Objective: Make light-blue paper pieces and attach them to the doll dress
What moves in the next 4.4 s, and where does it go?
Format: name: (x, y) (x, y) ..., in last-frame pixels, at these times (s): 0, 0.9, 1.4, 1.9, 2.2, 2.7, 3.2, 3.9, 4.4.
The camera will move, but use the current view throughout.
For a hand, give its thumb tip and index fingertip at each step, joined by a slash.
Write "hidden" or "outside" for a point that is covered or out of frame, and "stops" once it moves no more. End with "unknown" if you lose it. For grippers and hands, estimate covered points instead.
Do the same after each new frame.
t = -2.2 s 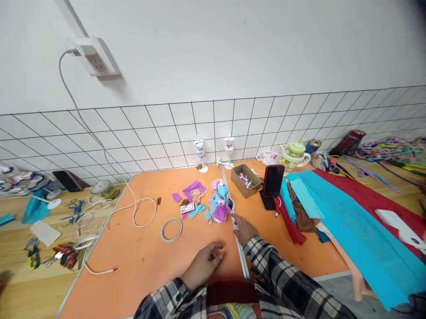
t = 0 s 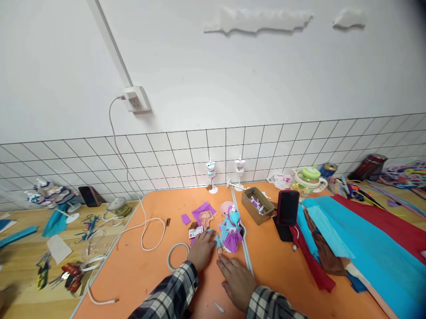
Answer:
small light-blue paper piece: (218, 241) (218, 280) (219, 275) (221, 273) (226, 279) (227, 279) (228, 282) (231, 277) (232, 279)
left hand: (213, 246)/(217, 244) (216, 299)/(218, 288) (219, 298)/(218, 280) (219, 304)/(221, 280) (207, 284)/(223, 281) (225, 289)/(226, 288) (222, 290)/(226, 289) (231, 293)/(230, 291) (228, 286)/(231, 289)
right hand: (224, 284)/(216, 262) (229, 301)/(223, 296) (227, 297)/(221, 289) (227, 293)/(224, 288) (233, 285)/(226, 282) (232, 291)/(230, 288) (232, 288)/(233, 290) (236, 285)/(232, 284) (235, 284)/(235, 286)

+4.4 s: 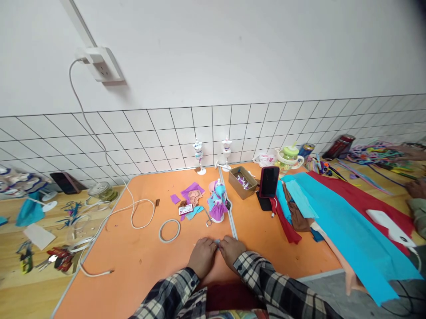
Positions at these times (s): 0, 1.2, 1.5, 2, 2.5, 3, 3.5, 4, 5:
small light-blue paper piece: (218, 243) (217, 243) (218, 243) (218, 244) (218, 244) (218, 244) (217, 245) (216, 244) (209, 253)
left hand: (214, 249)/(217, 251) (213, 246)/(217, 249) (213, 246)/(217, 249) (217, 246)/(217, 248) (217, 244)/(218, 247) (217, 245)/(218, 248) (214, 247)/(221, 241) (213, 247)/(218, 248) (209, 249)/(208, 254)
right hand: (221, 247)/(220, 249) (220, 246)/(221, 248) (221, 246)/(220, 245) (221, 245)/(221, 248) (221, 245)/(221, 247) (221, 245)/(222, 247) (220, 246)/(220, 246) (219, 246)/(220, 247) (246, 230)/(243, 229)

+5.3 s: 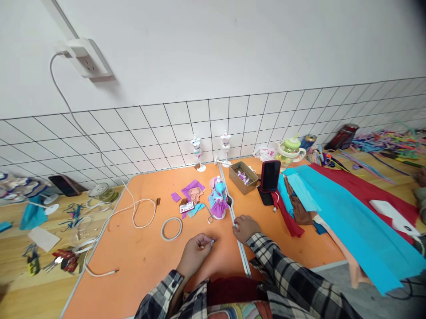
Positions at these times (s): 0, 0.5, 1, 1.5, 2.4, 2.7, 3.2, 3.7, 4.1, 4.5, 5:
small light-blue paper piece: (212, 243) (211, 229) (217, 218) (214, 210) (218, 212) (214, 212) (219, 221) (213, 214) (208, 211) (213, 212) (215, 213)
small piece of white tape: (235, 225) (227, 222) (221, 219) (218, 211) (219, 213) hidden hidden hidden hidden hidden hidden
left hand: (212, 244)/(211, 247) (213, 234)/(208, 237) (219, 217)/(217, 219) (215, 212)/(217, 210) (215, 212)/(221, 213) (215, 211)/(218, 214) (219, 221)/(221, 227) (209, 215)/(211, 215) (204, 210)/(207, 210) (210, 210)/(212, 215) (212, 214)/(212, 216)
right hand: (234, 227)/(235, 224) (229, 226)/(228, 227) (224, 218)/(226, 216) (215, 220)/(220, 208) (217, 213)/(221, 215) (230, 207)/(226, 203) (225, 215)/(218, 221) (215, 215)/(212, 215) (215, 211)/(211, 214) (216, 217)/(219, 220) (213, 218)/(213, 221)

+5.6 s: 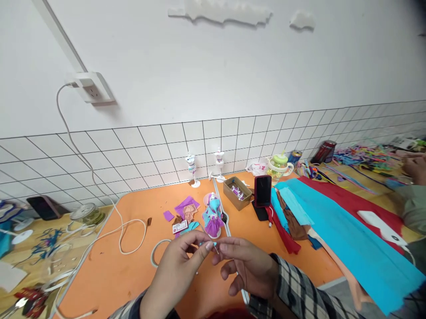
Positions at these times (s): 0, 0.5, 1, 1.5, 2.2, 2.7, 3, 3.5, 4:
small light-blue paper piece: (215, 245) (221, 252) (226, 283) (221, 244) (217, 235) (217, 236) (219, 237) (215, 232) (217, 229)
left hand: (212, 242)/(212, 248) (217, 249)/(219, 255) (227, 284)/(227, 290) (221, 245)/(220, 250) (209, 243)/(214, 241) (214, 237)/(215, 242) (217, 237)/(215, 248) (210, 224)/(217, 228) (214, 229)/(220, 230)
right hand: (222, 244)/(213, 248) (226, 253)/(221, 263) (223, 282)/(228, 283) (226, 247)/(228, 250) (219, 240)/(219, 243) (217, 238)/(219, 242) (220, 241)/(220, 240) (220, 233)/(219, 232) (219, 231)/(223, 225)

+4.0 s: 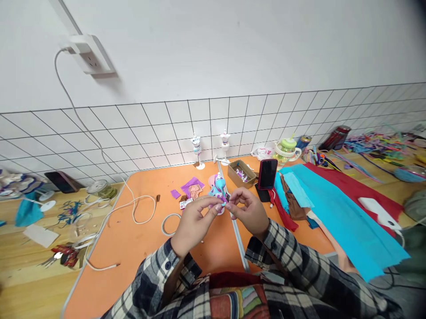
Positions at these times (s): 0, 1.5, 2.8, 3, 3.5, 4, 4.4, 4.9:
small light-blue paper piece: (223, 205) (216, 201) (219, 203) (216, 203) (216, 207) (216, 211) stops
left hand: (220, 205)/(225, 206) (219, 204)/(221, 207) (217, 203)/(221, 207) (214, 203)/(219, 206) (219, 209)/(221, 208) (225, 215)/(226, 219) (219, 212)/(222, 217) (218, 210)/(219, 214)
right hand: (225, 207)/(228, 202) (219, 203)/(216, 191) (223, 203)/(221, 202) (225, 202)/(218, 196) (220, 201)/(218, 202) (218, 209)/(220, 209) (217, 213)/(219, 202) (220, 214)/(218, 199)

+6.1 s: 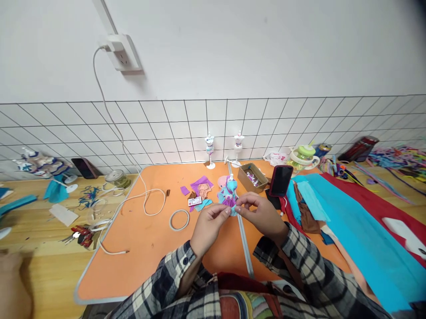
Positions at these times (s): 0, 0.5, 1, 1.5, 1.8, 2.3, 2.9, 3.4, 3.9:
small light-blue paper piece: (234, 210) (234, 215) (241, 214) (225, 202) (232, 204) stops
left hand: (231, 208)/(233, 213) (240, 225)/(238, 224) (218, 205)/(218, 179) (229, 198)/(232, 190) (233, 196)/(233, 188) stops
right hand: (235, 208)/(237, 208) (236, 212)/(238, 212) (244, 211)/(244, 212) (229, 204)/(228, 205) (237, 204)/(236, 204) (238, 199)/(237, 200) stops

